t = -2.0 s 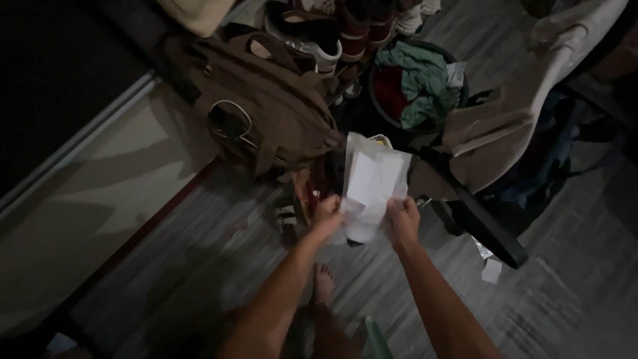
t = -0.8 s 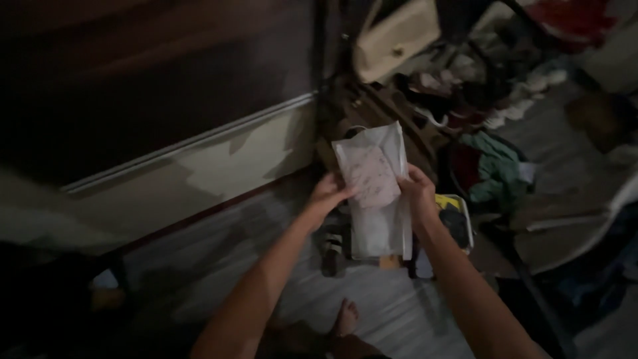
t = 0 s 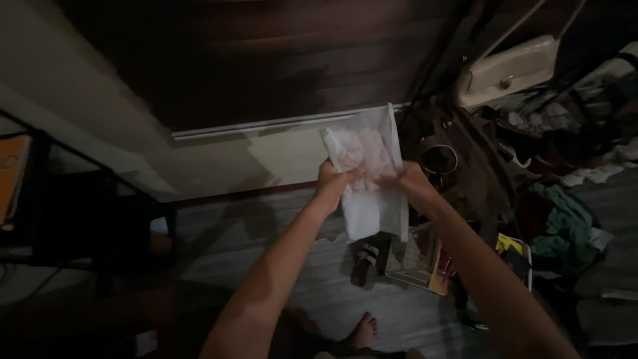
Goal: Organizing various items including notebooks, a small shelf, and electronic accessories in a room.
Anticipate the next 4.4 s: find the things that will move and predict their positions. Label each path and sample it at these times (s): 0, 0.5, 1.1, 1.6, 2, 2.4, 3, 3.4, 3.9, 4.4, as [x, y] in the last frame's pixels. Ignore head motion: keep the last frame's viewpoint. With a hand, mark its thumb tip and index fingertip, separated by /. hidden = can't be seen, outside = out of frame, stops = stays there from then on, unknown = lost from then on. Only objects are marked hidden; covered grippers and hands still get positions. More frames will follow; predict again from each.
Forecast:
translucent zip bag with pink pouch inside: [369, 175] [354, 155] [300, 147] [262, 141] [224, 143] [204, 137] [183, 131] [181, 136] [195, 135] [205, 136]
left hand: [362, 170]/[356, 156] [340, 151]/[339, 141] [289, 142]/[286, 129] [216, 104]/[201, 86] [198, 98]/[206, 94] [191, 100]/[194, 101] [107, 81]/[112, 83] [120, 82]/[127, 84] [146, 87]/[149, 87] [150, 101]/[161, 103]
right hand: [377, 178]/[377, 171] [358, 150]/[359, 149] [306, 131]/[307, 133] [260, 132]/[263, 132] [223, 129]/[222, 118] [199, 110]/[197, 99] [235, 128]/[236, 124] [191, 119]/[191, 118] [208, 137]/[192, 124] [203, 124]/[210, 120]

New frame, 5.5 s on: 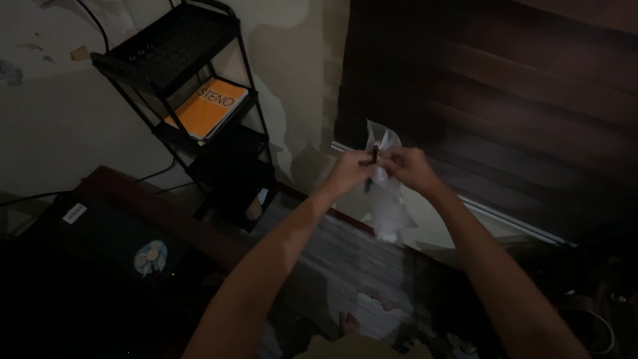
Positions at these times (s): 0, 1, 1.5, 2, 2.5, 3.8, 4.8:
translucent zip bag with pink pouch inside: [385, 187] [379, 185] [376, 179] [361, 172] [332, 158] [265, 156] [221, 123]
left hand: [376, 168]/[377, 163] [370, 164]/[369, 163] [368, 163]/[372, 155] [352, 153]/[351, 145] [331, 188]/[320, 195] [213, 149]/[226, 158] [209, 127]/[204, 119]
right hand: [380, 161]/[382, 160] [386, 166]/[385, 168] [386, 172]/[383, 163] [379, 160]/[369, 149] [340, 149]/[342, 135] [298, 149]/[306, 135] [234, 121]/[235, 121]

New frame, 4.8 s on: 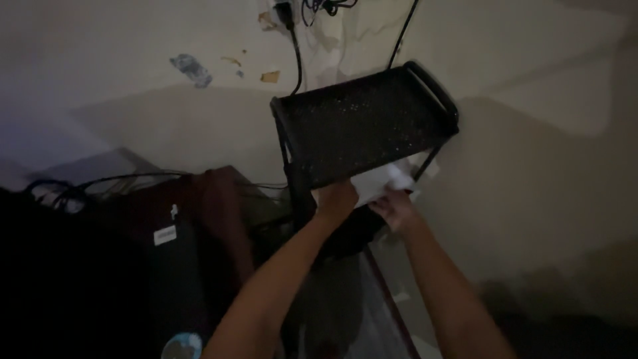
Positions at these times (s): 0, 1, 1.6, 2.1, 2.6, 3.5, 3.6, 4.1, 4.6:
translucent zip bag with pink pouch inside: [371, 184] [386, 184] stops
left hand: [357, 186]/[357, 172] [398, 271]/[402, 242] outside/[468, 349] outside outside outside outside outside outside
right hand: [384, 185]/[383, 183] [429, 275]/[435, 250] outside outside outside outside outside outside outside

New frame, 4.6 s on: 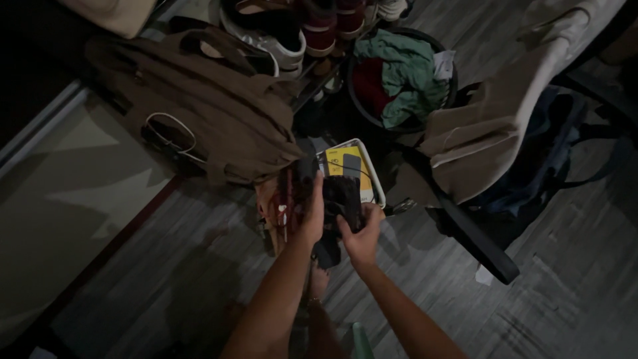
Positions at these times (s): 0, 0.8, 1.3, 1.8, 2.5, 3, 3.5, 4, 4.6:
dark patterned pouch: [341, 202] [322, 217] [319, 218] [309, 231] [45, 281] outside outside outside outside
yellow power bank box: [348, 168] [343, 171] [345, 178] [405, 171] [91, 183] outside outside outside outside
left hand: [316, 175]/[327, 179] [303, 183]/[322, 189] [301, 184]/[298, 185] [280, 195]/[282, 201] outside/[90, 219] outside outside outside outside
right hand: [340, 215]/[359, 207] [347, 204]/[364, 191] [364, 203]/[370, 199] [421, 186]/[435, 185] [138, 226]/[140, 203] outside outside outside outside

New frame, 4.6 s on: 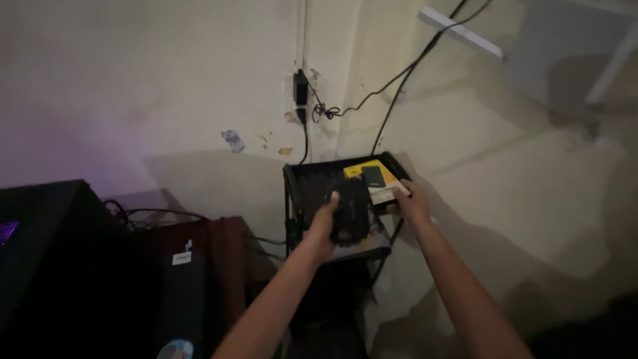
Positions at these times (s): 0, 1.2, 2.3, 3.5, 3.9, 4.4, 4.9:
dark patterned pouch: [351, 210] [329, 174] [331, 167] hidden hidden hidden hidden
yellow power bank box: [377, 182] [364, 167] [382, 163] [382, 163] hidden hidden hidden
left hand: [335, 196]/[348, 208] [320, 169]/[315, 172] [357, 204]/[360, 194] outside/[450, 358] outside outside outside
right hand: [394, 186]/[398, 181] [342, 192]/[349, 180] [374, 189]/[377, 193] outside outside unknown

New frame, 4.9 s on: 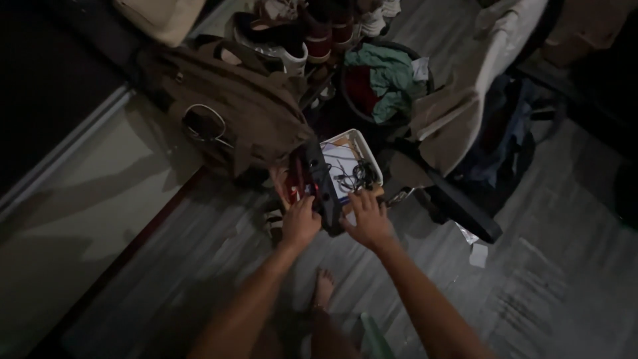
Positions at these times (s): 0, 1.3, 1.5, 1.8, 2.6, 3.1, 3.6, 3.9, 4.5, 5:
stack of white paper sheets: [341, 166] [341, 166] [341, 166] [341, 166] [339, 156] [353, 144] [350, 157] [349, 153] [344, 153] [336, 160]
tangled black cable: [361, 176] [361, 176] [360, 167] [359, 174] [354, 178] [364, 177] hidden hidden hidden [363, 152]
left hand: [315, 212]/[312, 194] [352, 158]/[355, 146] [351, 147]/[351, 134] [352, 153]/[348, 154] [347, 180]/[345, 176] [346, 183]/[342, 187] [321, 148]/[339, 149] [333, 155]/[340, 155] [323, 150]/[329, 151] [319, 162]/[322, 162]
right hand: [342, 221]/[351, 193] [360, 198]/[357, 182] [361, 178]/[359, 159] [363, 164]/[362, 146] [348, 160]/[354, 159] [364, 145]/[368, 146] [374, 166]/[362, 162] [375, 161]/[370, 151] [363, 157]/[366, 145] [375, 160]/[372, 160]

